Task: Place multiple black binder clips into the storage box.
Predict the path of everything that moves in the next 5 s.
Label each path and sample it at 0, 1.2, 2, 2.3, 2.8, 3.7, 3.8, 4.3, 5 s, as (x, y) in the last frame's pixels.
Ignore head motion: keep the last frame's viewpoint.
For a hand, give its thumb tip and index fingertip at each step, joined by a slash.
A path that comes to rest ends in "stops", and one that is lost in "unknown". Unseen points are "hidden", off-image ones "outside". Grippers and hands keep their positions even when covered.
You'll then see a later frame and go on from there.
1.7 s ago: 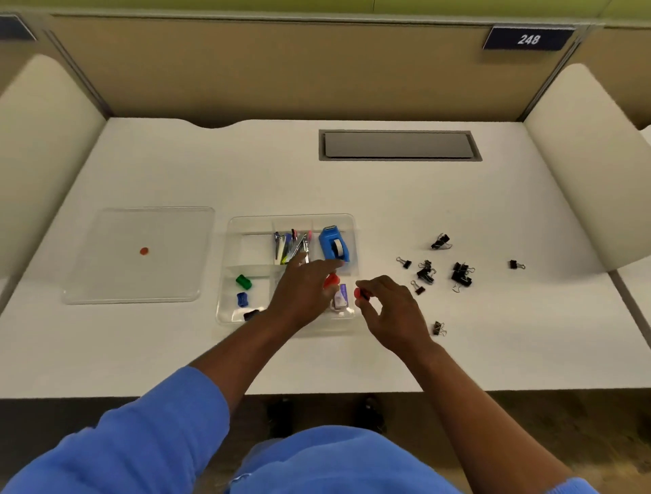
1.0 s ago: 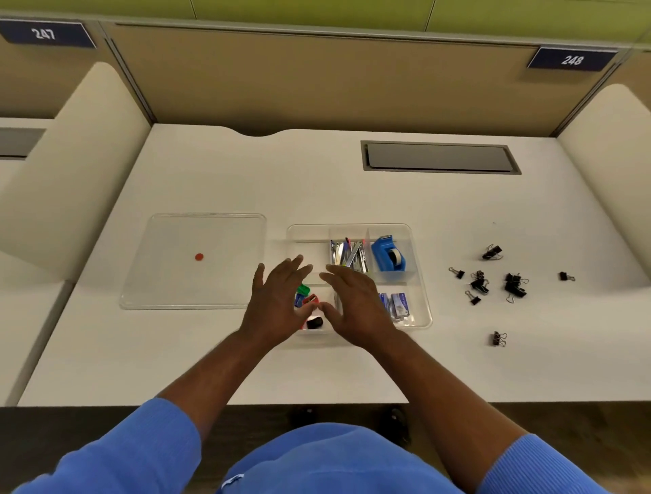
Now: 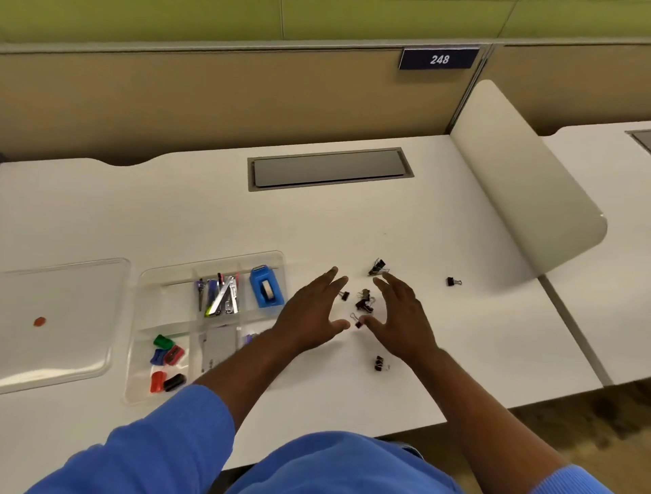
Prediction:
bunch of black binder clips: (364, 300) (370, 305) (361, 292) (330, 279) (179, 294) (175, 312) stops
bunch of black binder clips: hidden (396, 302) (385, 290) (353, 271) (210, 282) (181, 289) stops
left hand: (349, 321)/(342, 274) (368, 308)/(371, 306) (366, 297)/(365, 291) (334, 284)/(332, 277) (181, 300)/(179, 292) (172, 312)/(150, 259) (183, 313)/(164, 260) (299, 303)/(282, 249) (353, 324)/(354, 300)
right hand: (362, 318)/(377, 280) (401, 309)/(392, 290) (390, 290)/(383, 286) (357, 272)/(347, 268) (201, 287)/(189, 283) (172, 310)/(185, 264) (184, 311)/(197, 263) (298, 300)/(317, 255) (389, 306)/(388, 264)

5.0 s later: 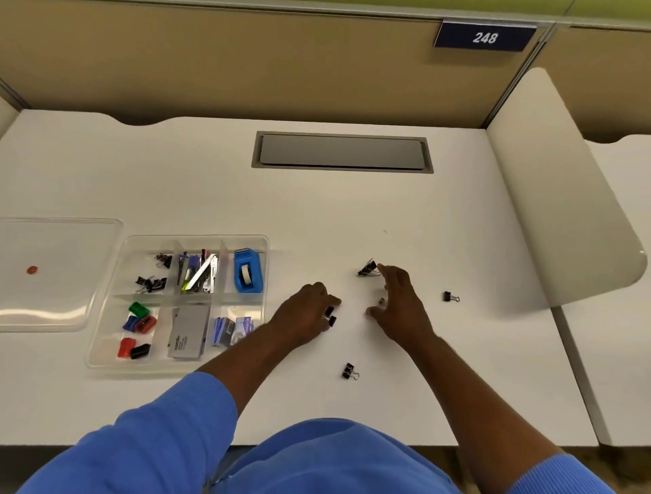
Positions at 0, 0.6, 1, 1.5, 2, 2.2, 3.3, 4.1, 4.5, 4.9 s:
pair of small black binder clips: (330, 316) (330, 314) (326, 313) (326, 313) (297, 270) (254, 270) hidden hidden hidden hidden
large black binder clip: (368, 268) (368, 268) (368, 268) (366, 286) (325, 272) (281, 269) hidden hidden hidden hidden
small black binder clip: (381, 301) (371, 301) (373, 286) hidden hidden hidden hidden hidden hidden hidden
left hand: (328, 325)/(336, 300) (326, 318)/(328, 313) (319, 318)/(324, 316) (316, 317)/(324, 320) (298, 274)/(302, 276) (252, 277)/(258, 277) (132, 281)/(116, 229) (221, 325)/(208, 254) (309, 348)/(304, 286) (359, 371)/(352, 316)
right hand: (371, 313)/(379, 268) (375, 309)/(366, 298) (377, 289)/(363, 261) (372, 295)/(364, 289) (325, 278)/(316, 270) (278, 278)/(268, 269) (129, 281)/(147, 237) (211, 322)/(248, 269) (309, 349)/(334, 294) (379, 345)/(399, 297)

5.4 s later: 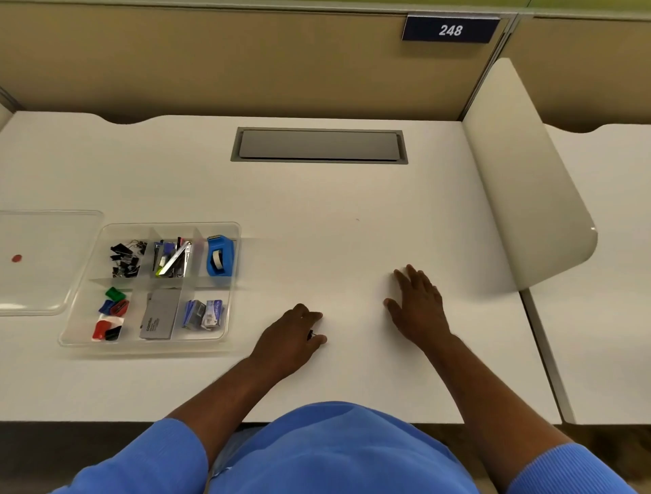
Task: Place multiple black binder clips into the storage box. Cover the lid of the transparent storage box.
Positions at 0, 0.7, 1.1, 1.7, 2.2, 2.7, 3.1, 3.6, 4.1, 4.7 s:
black binder clip: (311, 334) (319, 332) (311, 318) (245, 286) (117, 260) hidden hidden hidden hidden hidden
black binder clip: (403, 288) (385, 298) (362, 294) (269, 260) (155, 257) hidden hidden hidden hidden hidden
left hand: (323, 333)/(319, 311) (318, 332)/(315, 331) (315, 321)/(311, 313) (240, 288)/(242, 282) (117, 262)/(116, 258) (90, 260)/(82, 223) (83, 284)/(69, 234) (11, 315)/outside outside outside
right hand: (390, 300)/(401, 272) (393, 303)/(382, 296) (360, 300)/(351, 290) (264, 270)/(253, 253) (142, 264)/(138, 248) (88, 257)/(99, 231) (71, 281)/(105, 239) (28, 318)/(63, 260) outside/(9, 247) (12, 265)/(68, 249)

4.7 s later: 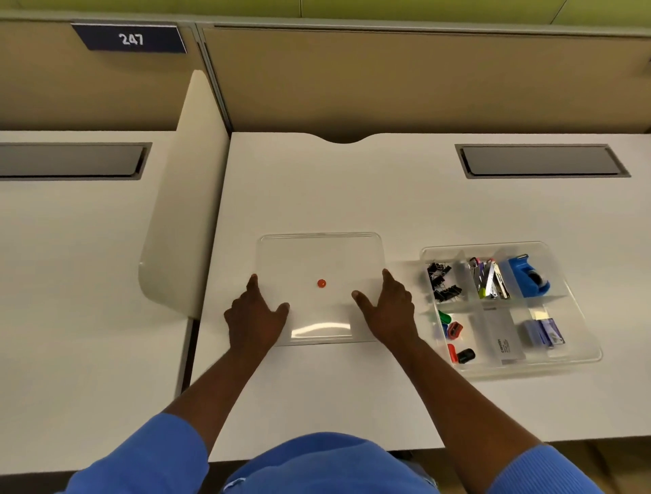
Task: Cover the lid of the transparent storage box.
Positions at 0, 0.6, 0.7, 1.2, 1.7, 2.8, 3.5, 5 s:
clear plastic lid with red sticker: (321, 286) (321, 291) (327, 289) (421, 286) (489, 298) (502, 304) (496, 304) (503, 302)
left hand: (283, 303)/(248, 278) (252, 305)/(253, 294) (258, 300)/(258, 292) (356, 294)/(360, 289) (433, 304)/(426, 300) (480, 266)/(441, 237) (484, 276)/(444, 243) (508, 303)/(467, 258)
right hand: (357, 293)/(388, 274) (394, 273)/(396, 273) (402, 269)/(404, 270) (514, 261)/(510, 259) (578, 279)/(574, 274) (576, 308)/(588, 275) (559, 335)/(575, 296) (547, 288)/(566, 249)

